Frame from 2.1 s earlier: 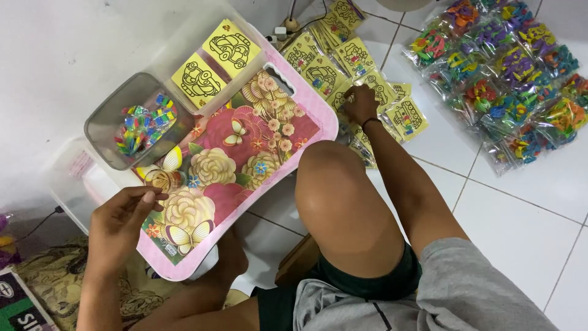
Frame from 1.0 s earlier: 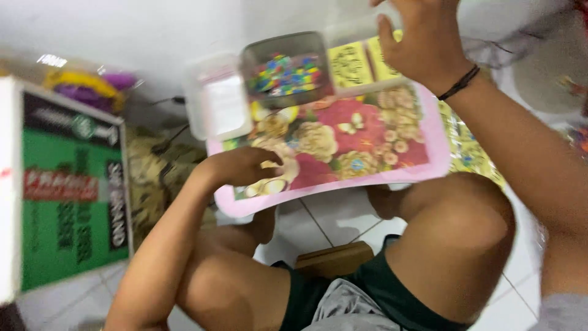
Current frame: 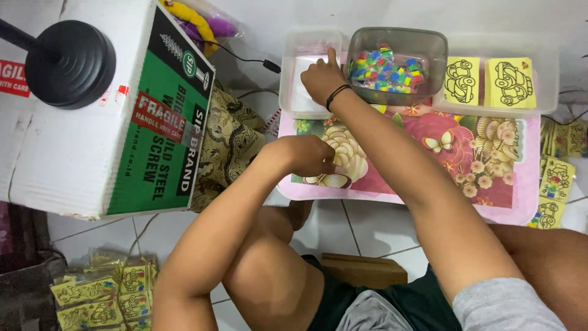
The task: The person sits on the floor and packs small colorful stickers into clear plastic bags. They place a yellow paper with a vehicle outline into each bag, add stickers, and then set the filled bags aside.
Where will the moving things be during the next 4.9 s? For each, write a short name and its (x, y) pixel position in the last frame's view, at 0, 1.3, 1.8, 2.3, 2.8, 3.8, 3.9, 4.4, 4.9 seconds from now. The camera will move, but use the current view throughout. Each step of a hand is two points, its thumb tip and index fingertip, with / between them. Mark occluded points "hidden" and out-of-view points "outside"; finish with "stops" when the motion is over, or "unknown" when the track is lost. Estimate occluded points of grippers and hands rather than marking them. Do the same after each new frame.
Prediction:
clear plastic bag: (308, 85) (450, 105) (439, 135) (430, 138) (432, 138) (421, 150) (422, 150) (420, 133) (420, 119)
left hand: (334, 170)/(324, 167) (423, 98)/(415, 131) (423, 142)/(421, 151) (416, 133)/(415, 134) (414, 148)/(406, 150) (421, 163)/(419, 146) (419, 163)/(421, 138) (391, 141)/(391, 134) (387, 143)/(390, 127)
right hand: (319, 81)/(319, 87) (532, 94)/(461, 98) (455, 131)/(453, 121) (456, 130)/(453, 120) (466, 129)/(454, 120) (438, 141)/(427, 137) (444, 134)/(438, 124) (522, 77)/(532, 42) (465, 106)/(461, 106)

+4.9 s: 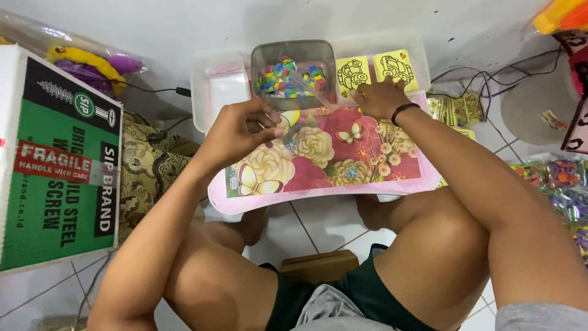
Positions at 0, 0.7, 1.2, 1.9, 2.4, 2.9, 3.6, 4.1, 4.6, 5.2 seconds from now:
clear plastic bag: (299, 109) (299, 107) (299, 107) (299, 113) (298, 109) (293, 100) (291, 102) (304, 111) (311, 125) (314, 135)
yellow card with car outline: (353, 75) (359, 69) (364, 66) (324, 57) (322, 54) hidden hidden hidden (256, 135) (274, 144)
left hand: (278, 135)/(278, 121) (277, 135)/(275, 124) (275, 135)/(275, 124) (280, 136)/(278, 124) (282, 143)/(278, 126) (280, 136)/(278, 120) (280, 131)/(277, 118) (284, 137)/(282, 125) (286, 146)/(288, 130) (295, 142)/(299, 120)
right hand: (357, 93)/(359, 95) (373, 80)/(370, 68) (380, 70)/(381, 71) (395, 29)/(400, 16) (406, 33)/(413, 26) (383, 59)/(394, 41) (377, 71)/(373, 62) (354, 88)/(354, 48) (341, 107)/(326, 100) (372, 123)/(342, 130)

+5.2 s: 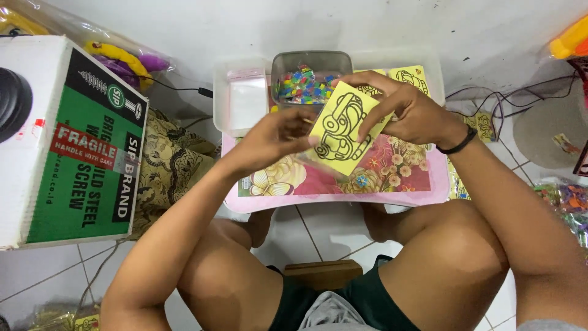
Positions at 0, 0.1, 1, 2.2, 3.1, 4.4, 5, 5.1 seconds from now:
clear plastic bag: (333, 140) (330, 136) (327, 126) (319, 147) (321, 138) (280, 102) stops
yellow card with car outline: (345, 128) (342, 121) (328, 124) (319, 153) (320, 148) (275, 115) (278, 117) (280, 117)
left hand: (315, 145)/(319, 124) (318, 146)/(318, 146) (312, 126)/(313, 126) (318, 125)/(317, 124) (314, 124)/(317, 112) (270, 123)/(268, 97) (272, 124)/(272, 102) (273, 125)/(271, 102)
right hand: (390, 131)/(361, 136) (373, 128)/(356, 126) (361, 92)/(344, 87) (348, 132)/(326, 115) (356, 116)/(350, 100) (330, 108)/(328, 96) (320, 111)/(316, 99) (327, 98)/(323, 92)

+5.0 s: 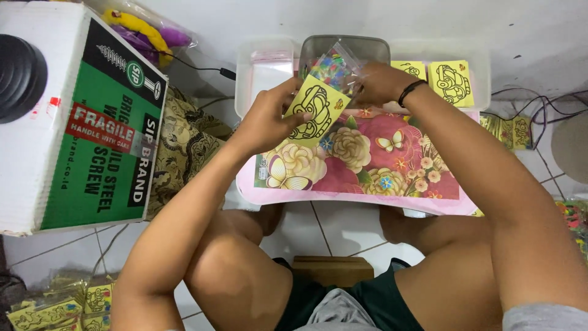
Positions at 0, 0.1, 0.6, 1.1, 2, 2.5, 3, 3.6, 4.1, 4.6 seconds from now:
clear plastic bag: (321, 97) (322, 97) (325, 99) (341, 118) (357, 132) (376, 104) (368, 113) (365, 115) (369, 114) (339, 81)
yellow card with car outline: (315, 110) (316, 111) (318, 112) (335, 130) (345, 143) (361, 103) (351, 115) (350, 116) (352, 116) (325, 86)
strip of colorful stickers: hidden hidden (366, 45) (361, 80) (343, 136) (363, 96) (350, 102) (339, 102) (338, 104) (311, 74)
left hand: (308, 117)/(310, 93) (308, 118)/(309, 93) (312, 120)/(312, 97) (329, 135)/(336, 109) (344, 140)/(357, 112) (342, 112)/(347, 100) (340, 115)/(338, 109) (325, 104)/(328, 109) (328, 108)/(330, 114) (304, 79)/(310, 84)
right hand: (352, 104)/(348, 91) (362, 91)/(358, 84) (373, 47)/(356, 16) (369, 88)/(371, 63) (356, 139)/(355, 114) (367, 103)/(383, 102) (371, 106)/(369, 92) (364, 102)/(376, 98) (362, 99)/(383, 99) (374, 101)/(374, 95)

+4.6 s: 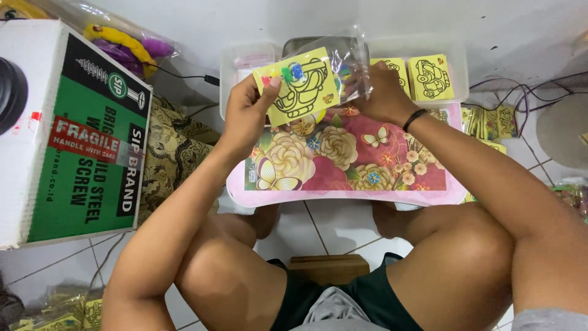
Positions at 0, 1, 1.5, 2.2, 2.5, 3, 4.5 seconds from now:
clear plastic bag: (311, 81) (306, 86) (308, 84) (309, 79) (320, 80) (319, 78) (325, 87)
yellow card with car outline: (298, 86) (294, 91) (295, 89) (296, 83) (308, 84) (306, 83) (309, 89)
thin wooden stick: hidden hidden hidden (377, 45) (360, 61) (359, 60) (320, 95)
left hand: (276, 82)/(284, 86) (268, 85)/(277, 89) (271, 81)/(280, 88) (270, 78)/(282, 81) (276, 81)/(291, 84) (274, 78)/(290, 83) (300, 99)/(299, 85)
right hand: (352, 99)/(352, 94) (319, 135)/(314, 134) (328, 108)/(327, 84) (390, 44)/(391, 38) (382, 47)/(380, 43) (381, 55)/(382, 45) (350, 84)/(334, 92)

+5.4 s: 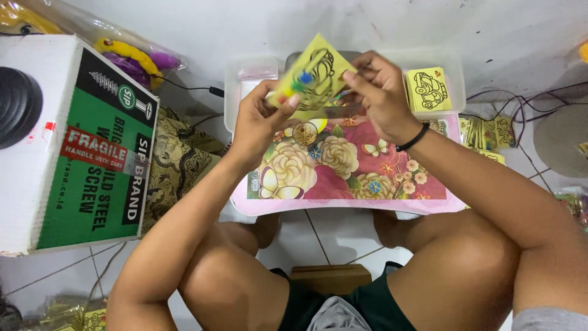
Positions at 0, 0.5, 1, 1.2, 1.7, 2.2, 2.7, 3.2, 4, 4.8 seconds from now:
clear plastic bag: (314, 75) (326, 104) (319, 106) (321, 109) (321, 113) (328, 121) (325, 118) (331, 111) (488, 128) (518, 195)
yellow card with car outline: (312, 77) (329, 116) (320, 114) (322, 117) (322, 117) (329, 122) (327, 119) (332, 111) (490, 129) (519, 196)
strip of colorful stickers: (294, 87) (322, 133) (310, 126) (312, 128) (314, 128) (322, 138) (319, 136) (325, 129) (473, 140) (510, 202)
left hand: (295, 102)/(292, 90) (295, 100)/(273, 60) (289, 95)/(294, 83) (293, 96)/(299, 90) (291, 99)/(293, 105) (301, 112)/(300, 106) (294, 108)/(295, 101) (299, 100)/(298, 94) (330, 128)/(342, 121) (340, 143)/(347, 134)
right hand: (347, 77)/(349, 68) (351, 93)/(351, 89) (344, 98)/(338, 78) (341, 102)/(339, 84) (341, 100)/(343, 97) (342, 98)/(349, 95) (345, 107)/(342, 68) (356, 99)/(352, 89) (520, 124)/(515, 116) (526, 203)/(538, 197)

